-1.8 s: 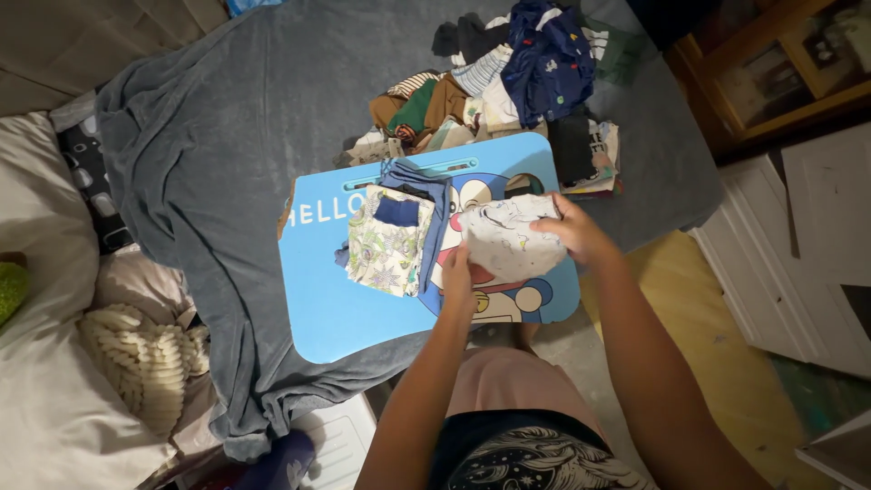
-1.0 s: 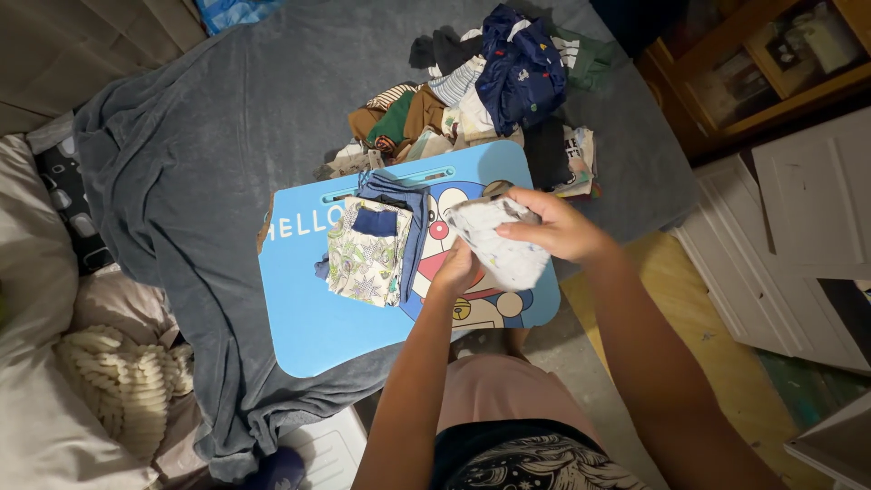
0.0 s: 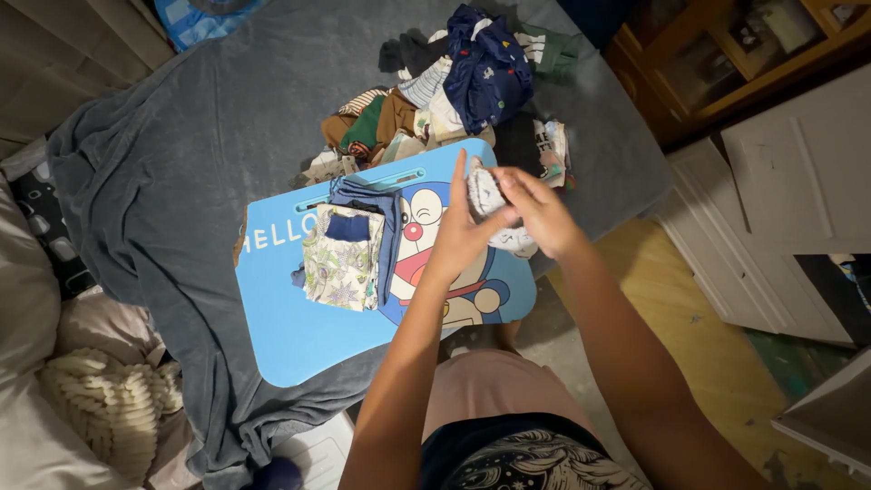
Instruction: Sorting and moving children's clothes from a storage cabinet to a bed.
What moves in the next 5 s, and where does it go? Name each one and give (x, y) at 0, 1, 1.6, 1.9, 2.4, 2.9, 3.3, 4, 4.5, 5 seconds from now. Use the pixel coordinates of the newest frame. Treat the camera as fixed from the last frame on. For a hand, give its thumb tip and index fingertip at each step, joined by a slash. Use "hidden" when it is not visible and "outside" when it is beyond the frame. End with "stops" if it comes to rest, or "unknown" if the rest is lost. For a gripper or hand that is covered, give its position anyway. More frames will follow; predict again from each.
white patterned baby pants: (498, 211) (440, 224) (450, 218) (448, 226) (437, 235) (437, 240) (438, 247) (435, 242) (440, 240) (427, 248)
left hand: (517, 219)/(465, 153) (394, 236)/(383, 217) (399, 233)/(370, 205) (390, 248)/(386, 226) (387, 307)/(389, 291) (382, 322)/(387, 307) (380, 322)/(379, 307) (377, 273)/(347, 277) (379, 283)/(369, 280) (372, 284)/(365, 283)
right hand: (505, 182)/(486, 175) (455, 253)/(451, 231) (404, 273)/(410, 242) (413, 264)/(410, 242) (479, 288)/(469, 269) (530, 252)/(526, 244) (559, 234)/(552, 230) (507, 189)/(515, 177) (507, 185)/(515, 173) (423, 272)/(419, 250)

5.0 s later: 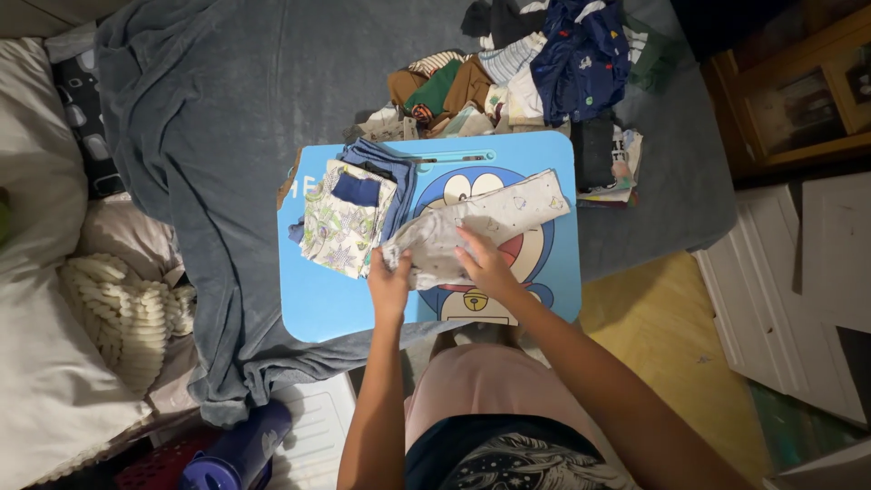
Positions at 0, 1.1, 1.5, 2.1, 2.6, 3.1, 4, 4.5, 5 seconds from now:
white patterned baby pants: (470, 229) (517, 216) (503, 219) (491, 232) (534, 219) stops
leaf-print garment with navy cuffs: (344, 219) (344, 219) (344, 219) (331, 223) (338, 224) (334, 226) (346, 211) (359, 211) (364, 214)
left hand: (406, 252)/(398, 249) (512, 243)/(500, 208) (478, 224)/(445, 212) (395, 201)/(365, 185) (386, 211)/(357, 188) (334, 283)/(341, 263) (353, 185)/(349, 181) (363, 237)/(345, 228) (359, 228)/(344, 211)
right hand: (458, 252)/(459, 229) (553, 181)/(563, 170) (530, 203)/(551, 177) (499, 190)/(508, 159) (396, 191)/(400, 178) (385, 192)/(400, 179) (387, 172)/(384, 171) (389, 189)/(394, 163) (393, 196)/(403, 157)

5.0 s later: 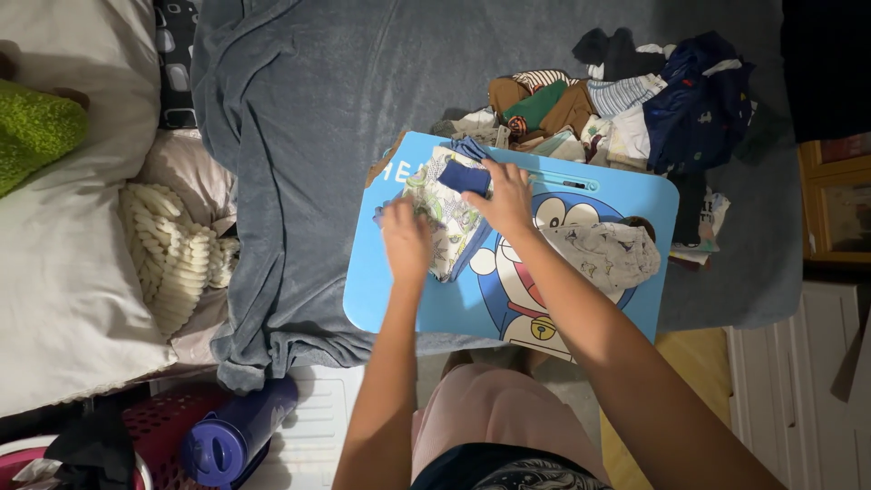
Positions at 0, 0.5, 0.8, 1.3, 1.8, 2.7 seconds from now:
white patterned baby pants: (606, 256) (606, 256) (606, 256) (577, 254) (561, 247) (449, 214)
left hand: (424, 220)/(414, 200) (478, 220)/(468, 187) (483, 225)/(469, 186) (550, 247)/(522, 241) (528, 239)/(520, 227) (419, 228)/(394, 227)
right hand: (465, 196)/(486, 160) (491, 195)/(501, 182) (521, 195)/(531, 183) (600, 240)/(637, 214) (584, 231)/(598, 218) (473, 193)/(491, 155)

